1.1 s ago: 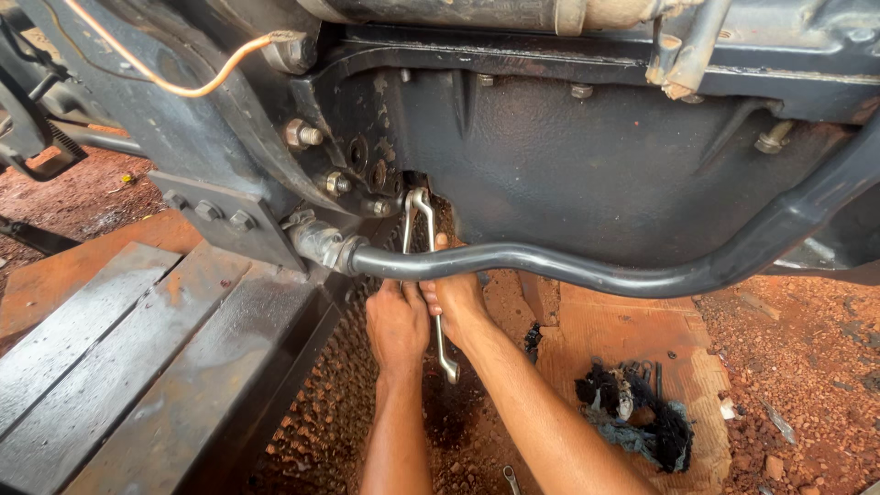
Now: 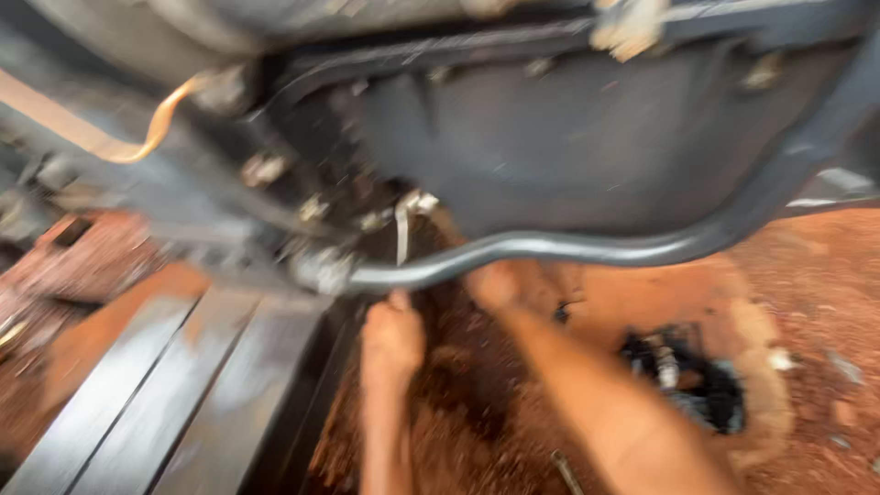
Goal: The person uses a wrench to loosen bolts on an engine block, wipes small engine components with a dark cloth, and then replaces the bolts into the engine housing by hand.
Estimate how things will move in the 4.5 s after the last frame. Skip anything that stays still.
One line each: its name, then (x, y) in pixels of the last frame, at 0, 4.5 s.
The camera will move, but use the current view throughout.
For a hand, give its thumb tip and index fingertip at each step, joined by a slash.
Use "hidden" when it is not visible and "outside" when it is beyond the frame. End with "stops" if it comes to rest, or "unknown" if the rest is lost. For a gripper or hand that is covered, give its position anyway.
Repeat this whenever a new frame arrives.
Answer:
left hand: (394, 283)/(398, 311) (424, 210)/(409, 203)

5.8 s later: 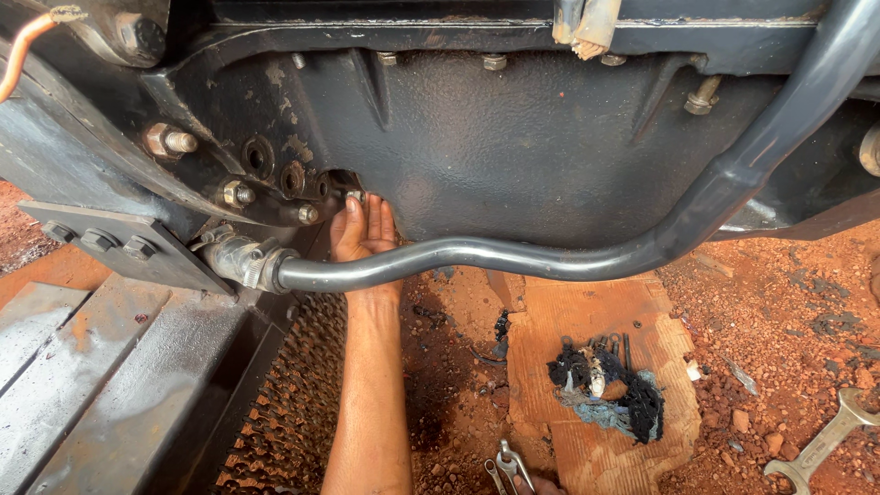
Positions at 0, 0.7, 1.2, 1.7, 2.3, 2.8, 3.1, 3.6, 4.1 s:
silver combination wrench: hidden (428, 341) (354, 285) (345, 293) (341, 284) (345, 281) (349, 280) (347, 279) (342, 277)
silver offset ring wrench: hidden (442, 337) (427, 261) (408, 258) (395, 238) stops
left hand: (353, 204)/(352, 203) (415, 286)/(421, 275) (352, 223)/(340, 209) (352, 226)/(357, 230) (354, 216)/(364, 232) (354, 206)/(364, 223) (351, 212)/(370, 226) (352, 213)/(350, 216) (348, 210)/(357, 215)

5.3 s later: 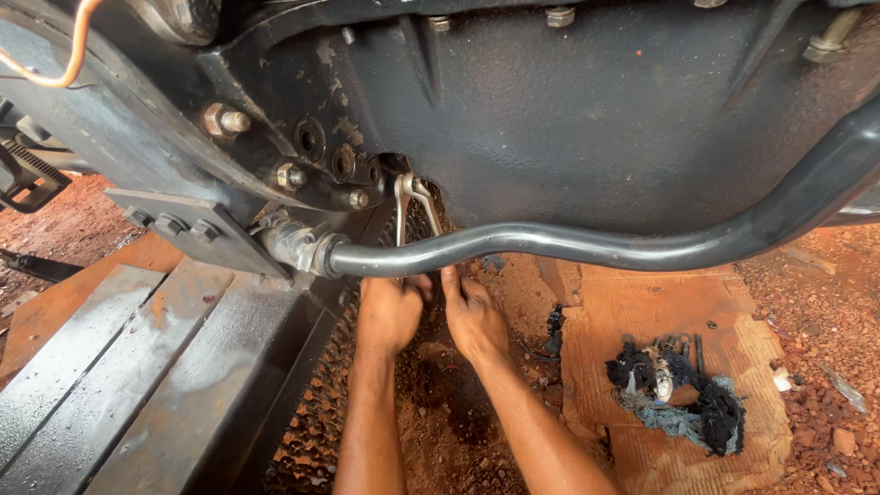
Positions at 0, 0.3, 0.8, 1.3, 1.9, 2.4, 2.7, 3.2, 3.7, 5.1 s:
silver combination wrench: (400, 254) (404, 255) (394, 335) (395, 324) (401, 323) (399, 325) (400, 325) (402, 327) (406, 329) (405, 321)
silver offset ring wrench: (444, 261) (445, 265) (444, 267) (438, 272) (446, 268) (420, 295) (448, 242) (438, 291) (424, 292) (434, 224)
left hand: (405, 289)/(422, 281) (408, 287)/(422, 283) (408, 355)/(398, 359) (419, 335)/(432, 330) (416, 333)/(430, 328) (419, 326)/(412, 331) (415, 336)/(427, 328) (423, 326)/(415, 330) (424, 329)/(427, 328) (422, 335)/(436, 329)
right hand: (454, 272)/(455, 290) (451, 281)/(447, 324) (440, 262)/(422, 279) (442, 252)/(426, 268) (453, 250)/(432, 254) (434, 248)/(411, 250) (445, 228)/(428, 240) (441, 255)/(422, 257) (434, 239)/(415, 259) (441, 211)/(422, 233)

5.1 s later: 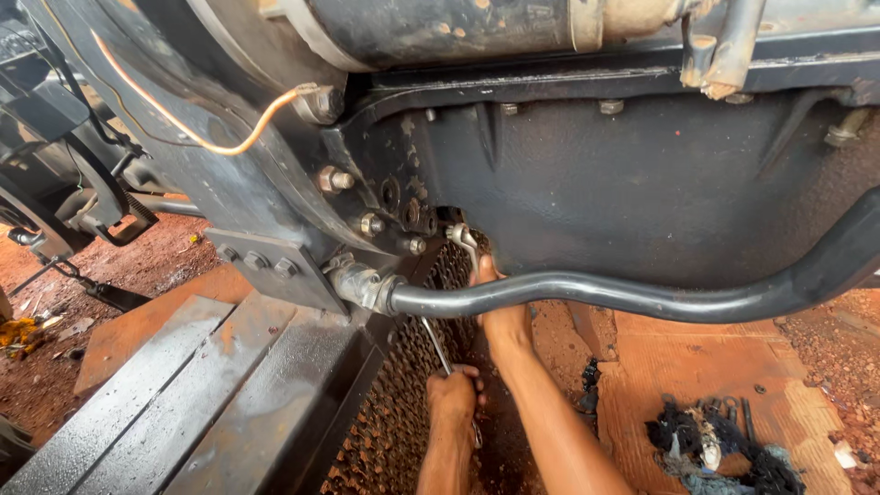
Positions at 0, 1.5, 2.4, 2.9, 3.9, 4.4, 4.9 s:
silver offset ring wrench: (481, 275) (491, 276) (478, 279) (501, 275) (482, 304) (500, 283) (504, 281)
right hand: (489, 263)/(469, 283) (489, 268)/(473, 283) (475, 266)/(456, 283) (485, 261)/(467, 281) (482, 279)/(468, 302) (497, 284)/(483, 287) (488, 285)/(475, 291)

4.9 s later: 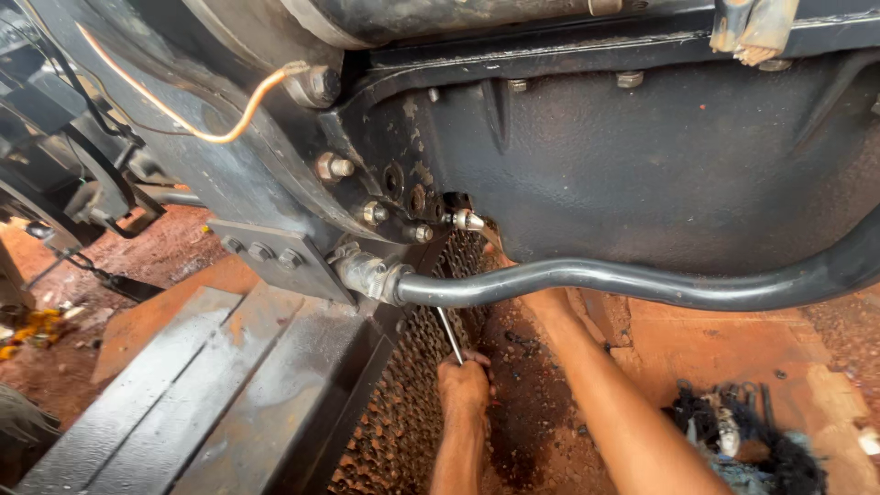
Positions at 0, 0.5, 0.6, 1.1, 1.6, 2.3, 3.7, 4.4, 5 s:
silver combination wrench: (458, 356) (458, 353) (462, 353) (462, 338) (459, 311) (458, 276) (453, 281) (461, 283) (467, 282)
silver offset ring wrench: (513, 261) (494, 284) (492, 284) (495, 288) (508, 291) (499, 283) stops
left hand: (471, 367)/(485, 361) (472, 361)/(487, 358) (474, 362)/(487, 359) (481, 344)/(484, 352) (467, 314)/(465, 308) (468, 302)/(469, 309) (464, 306)/(463, 316) (467, 292)/(466, 277) (470, 283)/(460, 270)
right hand: (496, 266)/(484, 272) (499, 299)/(497, 306) (498, 303)/(493, 310) (512, 305)/(505, 348) stops

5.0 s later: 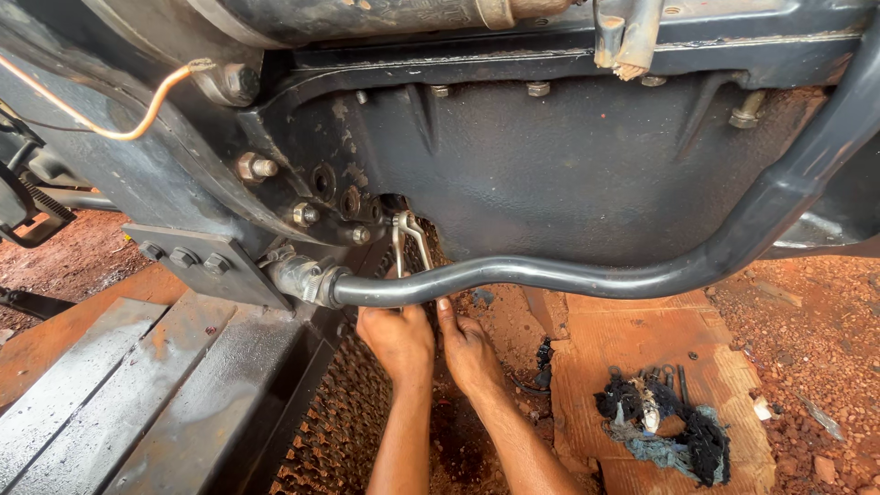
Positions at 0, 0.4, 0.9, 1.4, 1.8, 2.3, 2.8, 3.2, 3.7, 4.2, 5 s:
silver combination wrench: (401, 286) (401, 283) (397, 285) (397, 294) (388, 290) (413, 347) (474, 406) (475, 434) outside stops
silver offset ring wrench: (436, 289) (436, 289) (420, 310) (412, 328) (412, 307) (478, 354) (480, 397) (470, 426) outside stops
dark oily cloth: (661, 425) (661, 425) (661, 425) (661, 425) (661, 425) (661, 425) (661, 425) (661, 425) (671, 435) outside (691, 481)
left hand: (405, 287)/(395, 274) (401, 271)/(392, 264) (394, 286)/(395, 277) (406, 301)/(410, 315) (421, 304)/(411, 308) (434, 340)/(423, 353) (402, 219)/(403, 222) (399, 222)/(401, 221) (401, 217)/(404, 222) (397, 216)/(403, 221) (400, 226)/(404, 225)
right hand: (449, 303)/(447, 348) (448, 303)/(445, 350) (423, 333)/(417, 360) (395, 358)/(397, 350) (408, 345)/(418, 327) (481, 344)/(464, 367) (456, 396)/(460, 402) (461, 441)/(472, 438) (672, 454)/(608, 409) (664, 476)/(650, 455) (667, 394)/(656, 381)

